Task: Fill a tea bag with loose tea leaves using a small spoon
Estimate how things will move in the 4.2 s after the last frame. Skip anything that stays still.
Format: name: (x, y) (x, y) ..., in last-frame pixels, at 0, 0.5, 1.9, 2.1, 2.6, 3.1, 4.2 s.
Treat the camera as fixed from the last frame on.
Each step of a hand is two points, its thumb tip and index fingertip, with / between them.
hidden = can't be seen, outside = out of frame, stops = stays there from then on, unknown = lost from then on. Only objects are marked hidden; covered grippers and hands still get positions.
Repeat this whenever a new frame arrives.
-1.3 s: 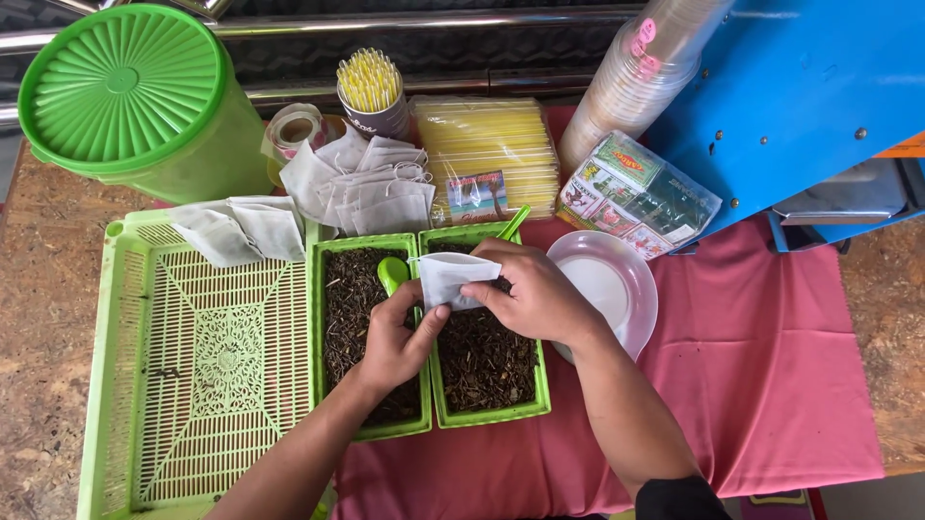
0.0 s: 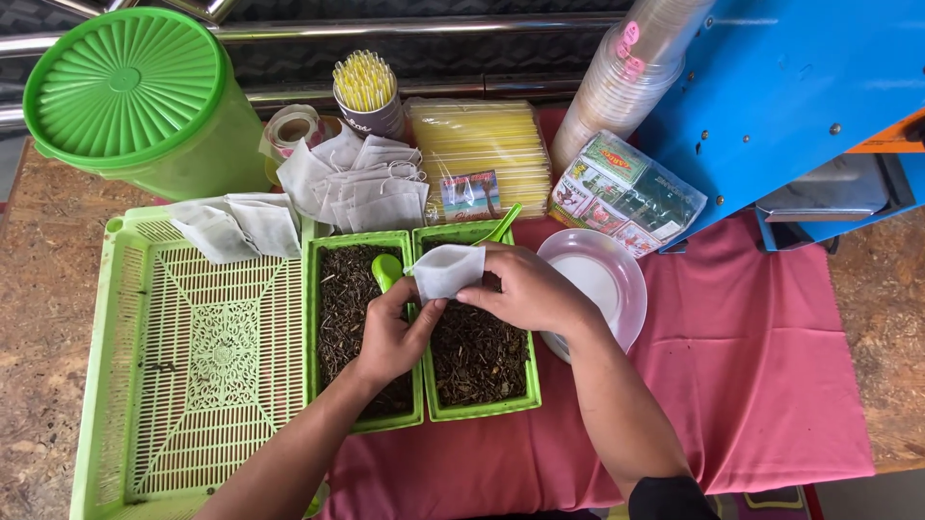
white drawstring tea bag: (448, 273) (447, 271) (541, 275) (554, 276) (570, 278) (575, 277) (574, 271)
left hand: (440, 296)/(429, 304) (449, 299)/(444, 302) (546, 293)/(539, 282) (543, 303)/(533, 296) (561, 302)/(549, 299) (568, 303)/(559, 294) (572, 292)/(559, 283)
right hand: (457, 292)/(457, 278) (452, 292)/(449, 279) (627, 357)/(619, 366) (615, 365)/(606, 365) (586, 367)/(590, 352) (576, 377)/(581, 352) (589, 380)/(585, 359)

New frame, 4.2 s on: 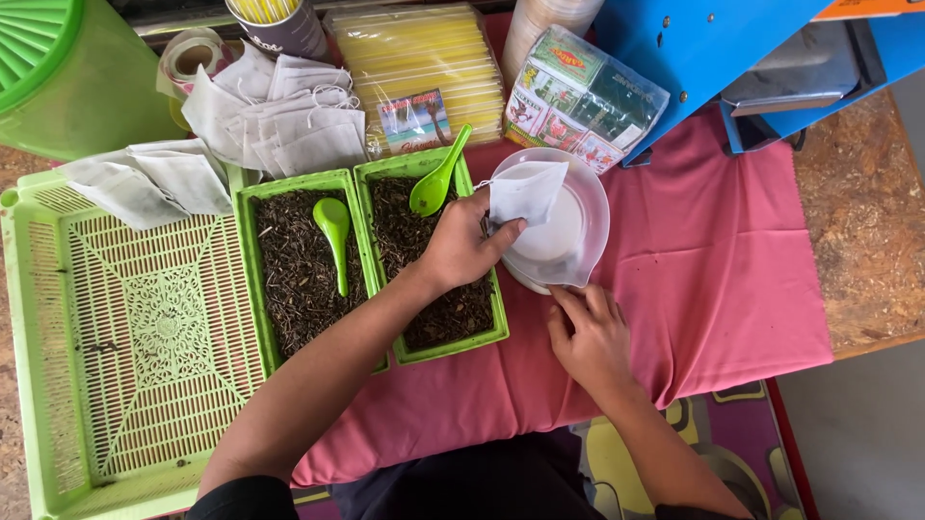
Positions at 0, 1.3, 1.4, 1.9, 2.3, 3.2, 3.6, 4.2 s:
white drawstring tea bag: (526, 194) (525, 194) (528, 196) (548, 199) (547, 186) (539, 189) (543, 187) (524, 173)
left hand: (526, 217)/(513, 209) (522, 220)/(512, 206) (526, 222)/(514, 209) (538, 224)/(523, 209) (539, 213)/(524, 208) (523, 214)/(509, 199) (522, 206)/(511, 194) (505, 205)/(501, 181)
right hand: (556, 308)/(550, 288) (602, 291)/(610, 310) (617, 266)/(629, 281) (571, 201)/(583, 209) (556, 189)/(567, 187) (550, 184)/(553, 187) (558, 182)/(558, 180) (560, 180)/(565, 150)

